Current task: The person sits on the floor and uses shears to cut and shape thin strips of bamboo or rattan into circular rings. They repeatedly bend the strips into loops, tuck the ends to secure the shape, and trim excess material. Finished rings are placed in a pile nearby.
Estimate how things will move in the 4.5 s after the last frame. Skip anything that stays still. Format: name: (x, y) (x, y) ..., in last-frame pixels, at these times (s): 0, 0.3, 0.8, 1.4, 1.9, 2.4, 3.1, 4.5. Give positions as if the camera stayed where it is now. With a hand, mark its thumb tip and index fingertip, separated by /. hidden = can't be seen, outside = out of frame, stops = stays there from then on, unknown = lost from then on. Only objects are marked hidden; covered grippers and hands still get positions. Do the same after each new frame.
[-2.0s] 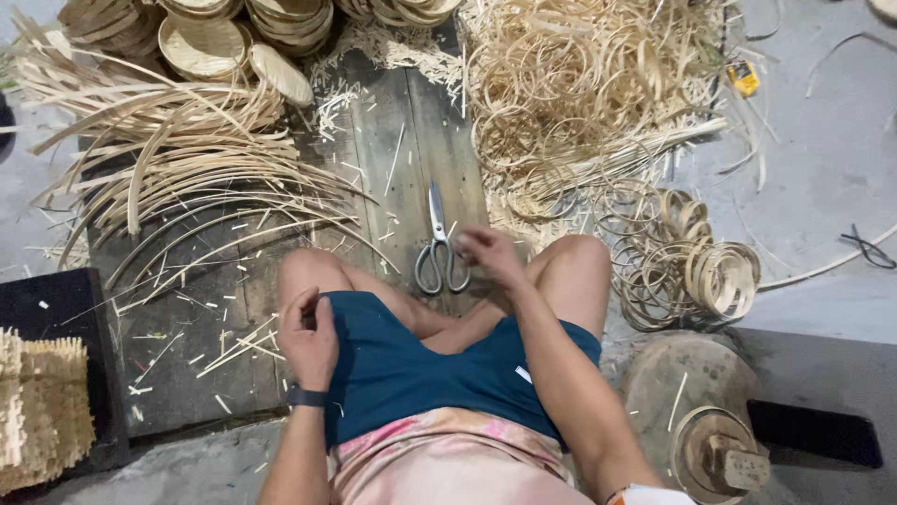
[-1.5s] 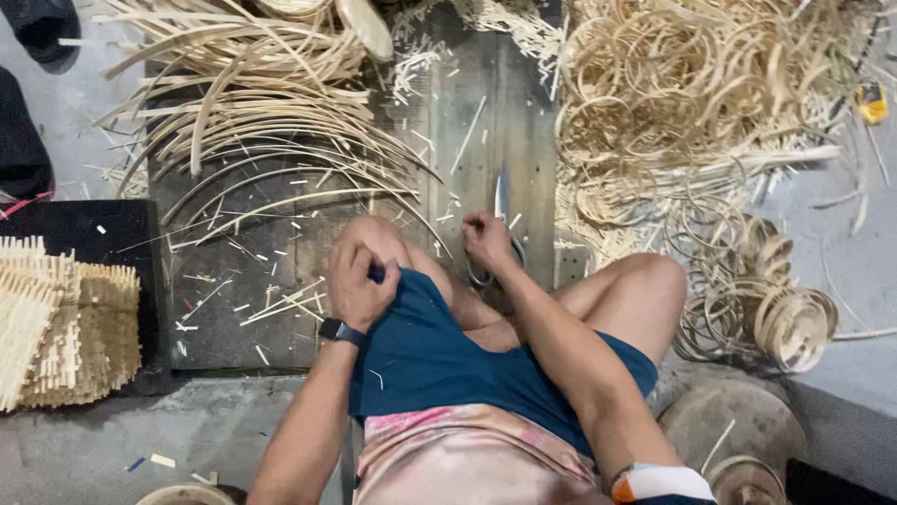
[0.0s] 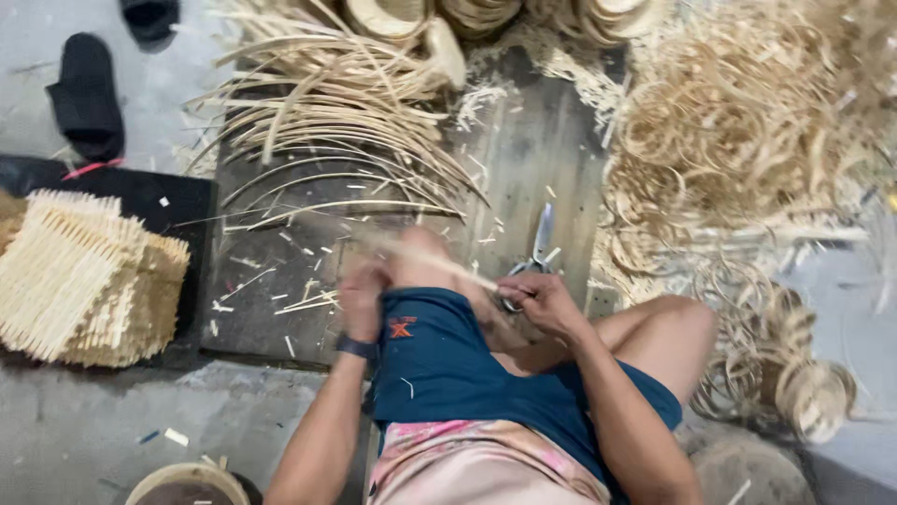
flat bamboo strip: (413, 252) (424, 307) (443, 360) (438, 374) (430, 372) (443, 365) (433, 300) (466, 310)
thin bamboo binding strip: hidden hidden hidden hidden (470, 384) (480, 359) (492, 327) (495, 334)
left hand: (376, 259)/(388, 259) (249, 273)/(283, 264) (345, 317)/(353, 335) (381, 320)/(396, 320) (445, 334)/(437, 349) (449, 351)/(441, 366) (372, 294)/(385, 310) (478, 345)/(476, 342)
right hand: (504, 289)/(499, 282) (524, 293)/(531, 284) (495, 306)/(493, 322) (478, 319)/(483, 305) (474, 362)/(444, 348) (465, 357)/(461, 345) (507, 324)/(510, 332) (519, 325)/(527, 305)

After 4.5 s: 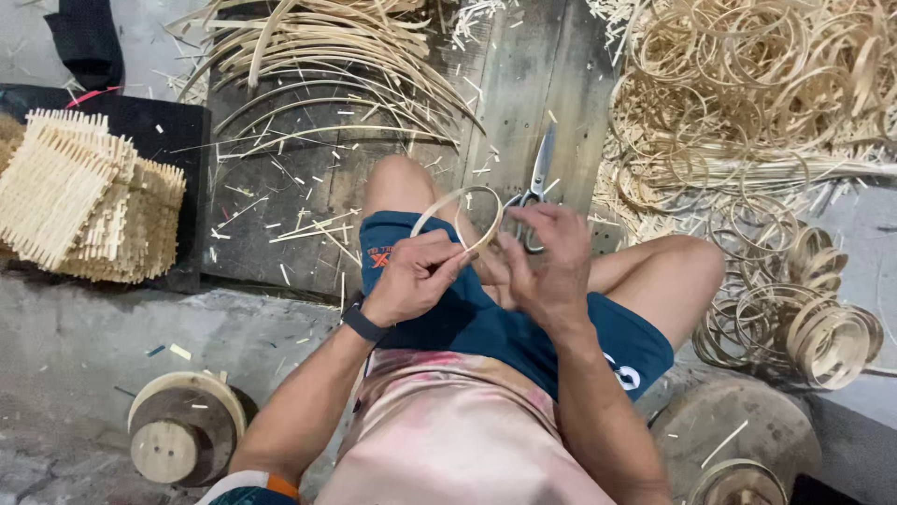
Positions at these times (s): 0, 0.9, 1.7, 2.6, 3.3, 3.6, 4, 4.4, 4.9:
flat bamboo strip: (457, 224) (507, 261) (532, 279) (444, 224) (502, 296) (461, 235) (479, 244) (468, 260) (479, 265)
thin bamboo binding strip: (484, 248) (461, 252) hidden hidden (520, 243) (514, 235) (507, 230) (504, 239) (503, 244)
left hand: (467, 260)/(467, 259) (478, 279)/(488, 270) (492, 288)/(496, 303) (465, 203)/(463, 190) (497, 245)/(502, 235) (485, 225)/(492, 226) (497, 231)/(494, 233) (500, 224)/(502, 231) (494, 221)/(504, 237)
right hand: (508, 238)/(516, 215) (472, 264)/(461, 265) (481, 223)/(465, 237) (521, 243)/(528, 219) (518, 209)/(519, 216) (532, 242)/(517, 231) (518, 230)/(521, 231) (518, 236)/(523, 236) (515, 250)/(521, 248)

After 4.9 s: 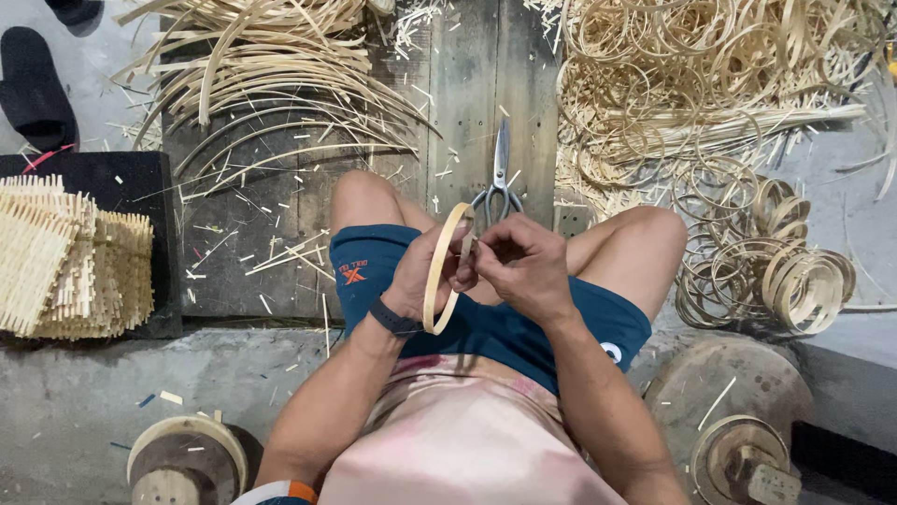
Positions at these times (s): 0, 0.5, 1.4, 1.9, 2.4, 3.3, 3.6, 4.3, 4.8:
flat bamboo strip: (448, 268) (477, 279) (442, 242) (418, 211) (380, 195) (408, 199) (423, 223) (463, 291) (468, 224)
metal shears: (499, 182) (499, 182) (499, 182) (508, 187) (505, 230) (508, 280) (509, 189) (497, 189) (497, 189)
thin bamboo binding strip: (468, 244) (450, 250) (422, 259) (396, 215) (398, 198) hidden hidden hidden hidden
left hand: (458, 222)/(470, 236) (471, 233)/(456, 243) (412, 259)/(412, 249) (371, 217)/(387, 209) (375, 218)/(376, 211) (402, 221)/(405, 213) (376, 211)/(392, 211) (436, 177)/(441, 238) (417, 179)/(434, 202)
right hand: (480, 248)/(484, 245) (482, 255)/(484, 235) (418, 271)/(425, 287) (491, 228)/(517, 212) (493, 263)/(507, 249) (494, 276)/(506, 263) (502, 223)/(513, 210) (451, 250)/(445, 233) (511, 189)/(493, 204)

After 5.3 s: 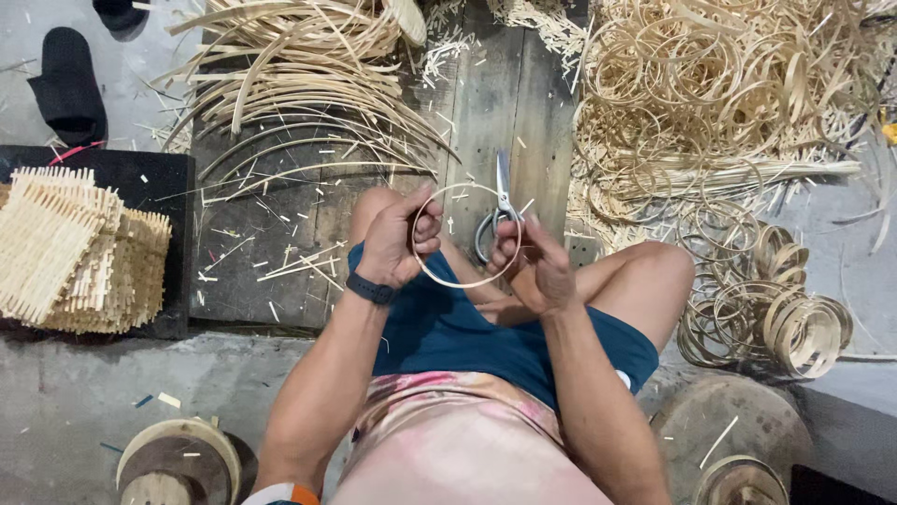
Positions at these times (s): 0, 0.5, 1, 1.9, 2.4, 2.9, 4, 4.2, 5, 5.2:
flat bamboo strip: (317, 166) (317, 166) (317, 166) (329, 173) (340, 175) (394, 240) (388, 278) (394, 274) (381, 284) (378, 287)
left hand: (422, 186)/(425, 211) (415, 184)/(414, 210) (410, 210)/(415, 202) (340, 165)/(350, 176) (349, 182)/(346, 182) (272, 204)/(280, 198) (390, 272)/(376, 286) (383, 270)/(377, 283) (373, 272)/(377, 274) (395, 270)/(391, 284)
right hand: (536, 220)/(506, 237) (529, 236)/(507, 261) (581, 219)/(580, 208) (527, 261)/(527, 259) (521, 258)/(519, 259) (555, 243)/(542, 243) (435, 246)/(464, 265) (444, 223)/(456, 244) (444, 273)/(405, 264) (445, 286)/(398, 268)

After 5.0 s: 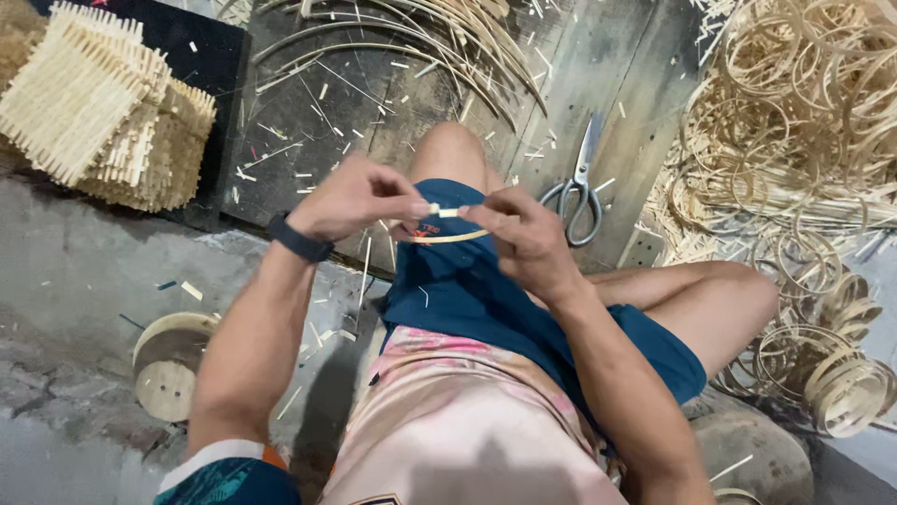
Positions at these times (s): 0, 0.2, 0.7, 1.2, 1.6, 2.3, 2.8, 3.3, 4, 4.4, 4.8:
flat bamboo strip: (448, 237) (447, 240) (443, 240) (456, 234) (471, 239) (498, 247) (459, 177) (464, 165) (481, 126) (482, 150) (467, 175)
thin bamboo binding strip: hidden hidden hidden hidden hidden hidden hidden hidden hidden (603, 213) (567, 224)
left hand: (418, 210)/(419, 212) (446, 215)/(434, 228) (455, 217)/(447, 232) (450, 217)/(446, 227) (450, 221)/(444, 241) (430, 215)/(444, 230) (396, 167)/(409, 178) (390, 158)/(405, 169) (407, 126)/(417, 133) (439, 170)/(454, 177) (457, 211)/(465, 215)
right hand: (498, 231)/(464, 213) (494, 245)/(455, 216) (491, 247)/(459, 224) (483, 233)/(470, 221) (483, 247)/(469, 221) (479, 214)/(501, 221) (670, 201)/(670, 201) (663, 193)/(662, 194) (649, 206)/(647, 207) (516, 215)/(519, 207) (483, 220)/(484, 222)

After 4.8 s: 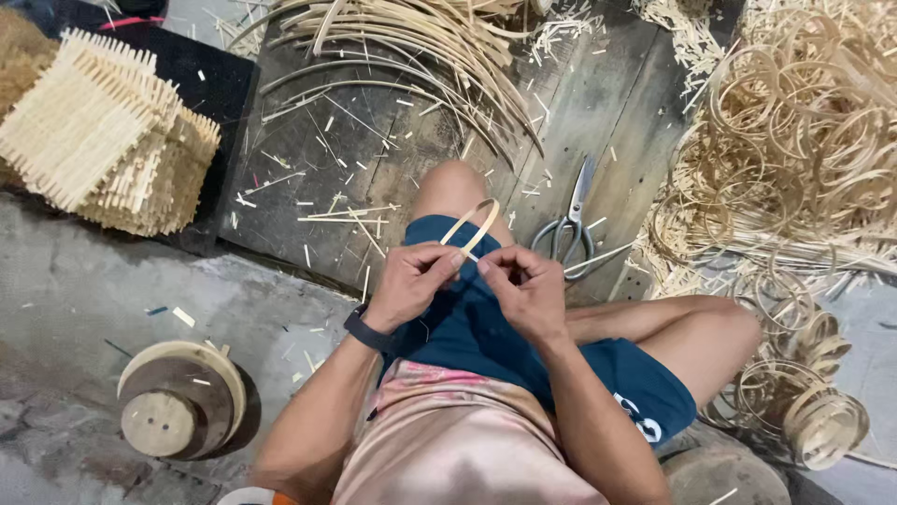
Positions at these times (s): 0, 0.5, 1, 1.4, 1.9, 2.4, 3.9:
flat bamboo strip: (469, 230) (475, 237) (470, 230) (495, 250) (521, 265) (447, 261) (523, 173)
thin bamboo binding strip: (563, 271) (549, 283) (557, 233) (490, 266) (512, 256) hidden (511, 174)
left hand: (457, 257)/(465, 260) (459, 263)/(466, 271) (465, 263)/(467, 264) (467, 254)/(477, 266) (484, 279)/(494, 281) (477, 231)/(492, 218) (487, 211)/(498, 207)
right hand: (482, 266)/(483, 267) (476, 251)/(478, 251) (476, 246)/(477, 234) (510, 268)/(505, 275) (452, 243)/(447, 237) (491, 283)/(483, 278) (550, 247)/(560, 230)

